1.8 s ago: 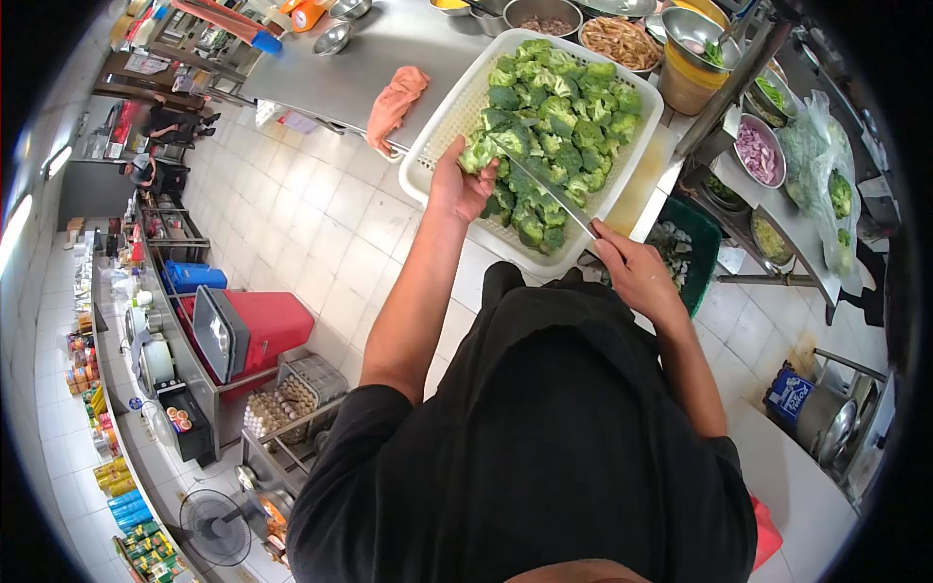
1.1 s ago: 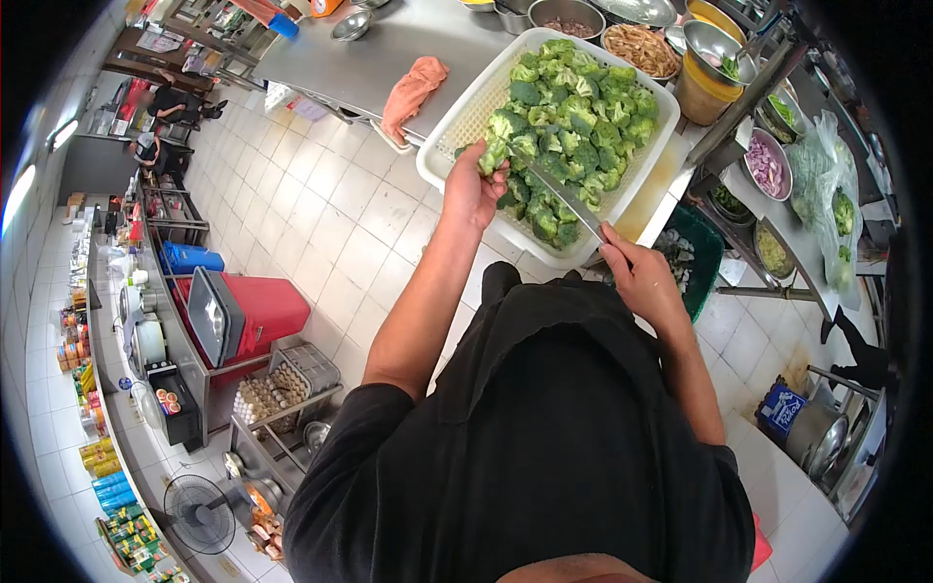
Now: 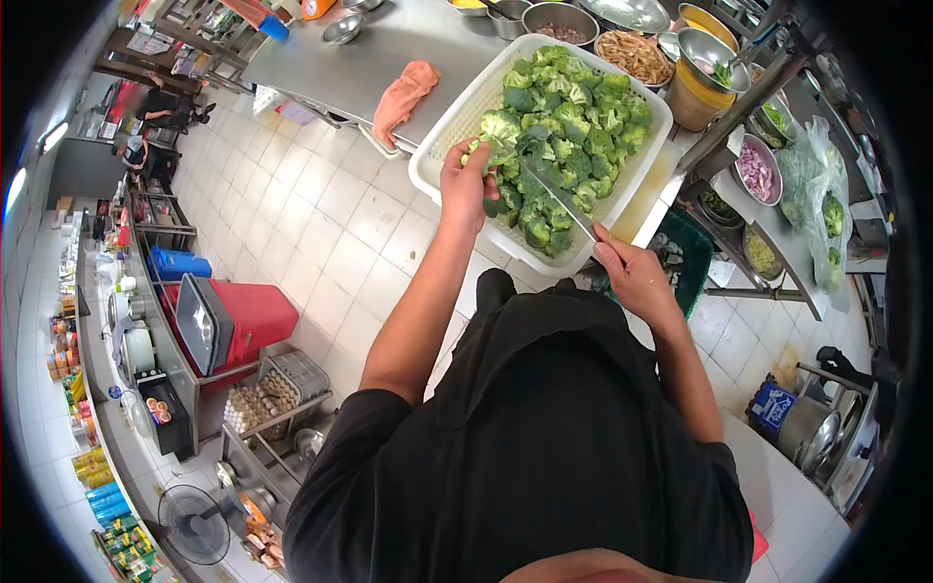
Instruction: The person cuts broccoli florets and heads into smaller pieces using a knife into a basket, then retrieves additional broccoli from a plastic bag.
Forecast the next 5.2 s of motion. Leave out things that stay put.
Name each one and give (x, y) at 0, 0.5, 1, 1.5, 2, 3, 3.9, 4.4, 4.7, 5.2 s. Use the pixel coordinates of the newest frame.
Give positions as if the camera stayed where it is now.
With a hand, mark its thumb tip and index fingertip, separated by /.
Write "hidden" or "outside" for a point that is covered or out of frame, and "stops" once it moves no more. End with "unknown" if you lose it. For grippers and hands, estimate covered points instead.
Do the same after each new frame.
large black-handled kitchen knife: (576, 214) (574, 212) (593, 219) (579, 214) (569, 198) (563, 193) (559, 193) (552, 192) (561, 213) (550, 215)
broccoli head with leafy stalk: (493, 138) (493, 151) (495, 149) (488, 134) (484, 128) (477, 137) (462, 139) (455, 148) (460, 156) (469, 161)
left hand: (484, 144)/(481, 141) (488, 159)/(483, 153) (486, 151)/(482, 148) (465, 141)/(487, 140) (466, 143)/(490, 140) (455, 150)/(473, 143) (447, 154)/(463, 144) (439, 164)/(455, 151) (442, 169)/(460, 159) (444, 164)/(452, 150)
right hand: (600, 246)/(598, 228) (594, 237)/(594, 220) (614, 237)/(613, 263) (611, 256)/(607, 237) (602, 247)/(602, 221) (581, 221)/(582, 198) (595, 241)/(593, 212) (579, 227)/(582, 200) (593, 236)/(581, 242) (590, 252)/(587, 233)

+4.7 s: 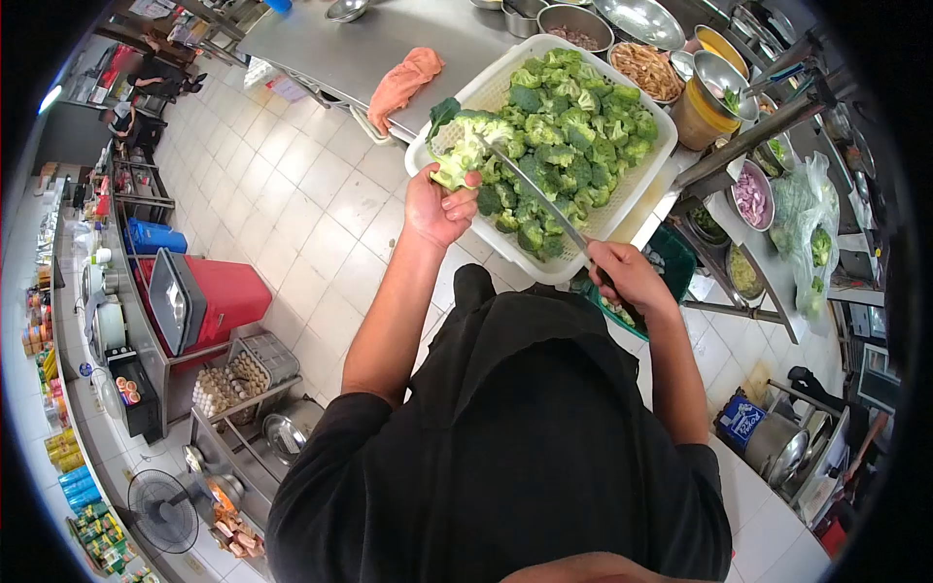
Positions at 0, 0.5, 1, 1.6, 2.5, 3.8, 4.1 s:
large black-handled kitchen knife: (561, 220) (553, 222) (588, 237) (547, 214) (755, 313) (619, 202) (603, 187)
broccoli head with leafy stalk: (465, 152) (474, 157) (481, 162) (500, 187) (695, 239) hidden hidden
large broccoli floret: hidden hidden hidden (538, 188) (538, 188) (519, 208) (539, 189)
left hand: (444, 163)/(465, 154) (448, 158)/(458, 144) (477, 186)/(460, 164) (495, 201)/(487, 179) (683, 255)/(696, 222) (511, 193)/(507, 184) (512, 176)/(516, 169)
right hand: (592, 247)/(577, 251) (590, 264)/(587, 244) (618, 264)/(615, 284) (550, 212)/(563, 238) (759, 338)/(734, 350) (646, 255)/(618, 261) (628, 224)/(602, 236)

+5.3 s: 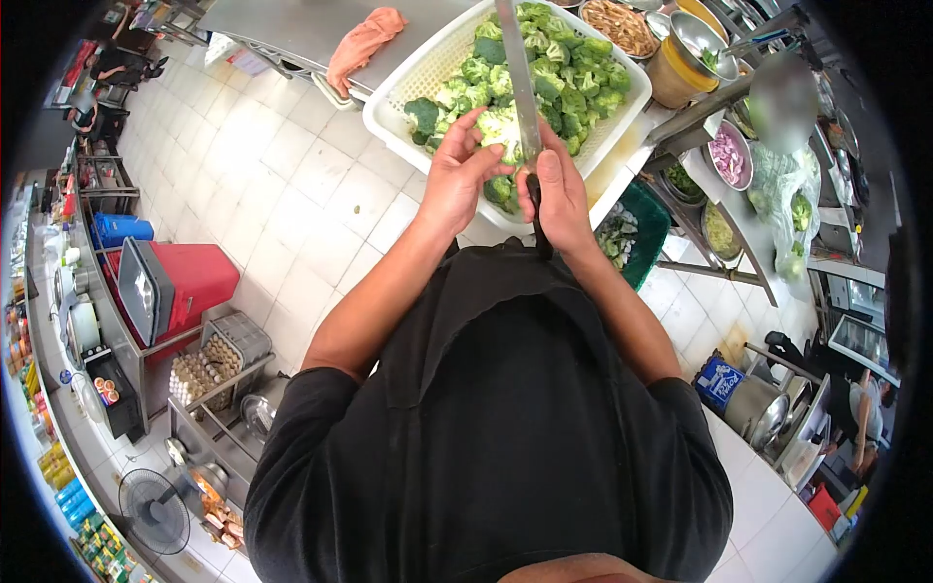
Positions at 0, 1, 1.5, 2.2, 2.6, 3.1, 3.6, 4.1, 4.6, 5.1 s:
large black-handled kitchen knife: (525, 105) (486, 112) (499, 97) (604, 168) (622, 236) (673, 301) (717, 368) (733, 393) (759, 377) (773, 360)
large broccoli floret: (503, 133) (464, 139) (407, 122) hidden hidden hidden hidden hidden hidden hidden
left hand: (498, 147)/(484, 107) (471, 143)/(458, 113) (413, 129)/(402, 97) (412, 128)/(412, 110) (420, 130)/(428, 116) (429, 144)/(432, 125) (620, 233)/(640, 217) (775, 266)/(789, 259) (799, 275)/(811, 269) (794, 266)/(800, 257)
right hand: (543, 152)/(532, 122) (503, 110)/(491, 122) (513, 91)/(496, 105) (610, 204)/(606, 200) (614, 285)/(613, 283) (649, 340)/(652, 331) (696, 386)/(698, 381) (712, 402)/(711, 405) (744, 384)/(741, 385) (764, 366)/(760, 367)

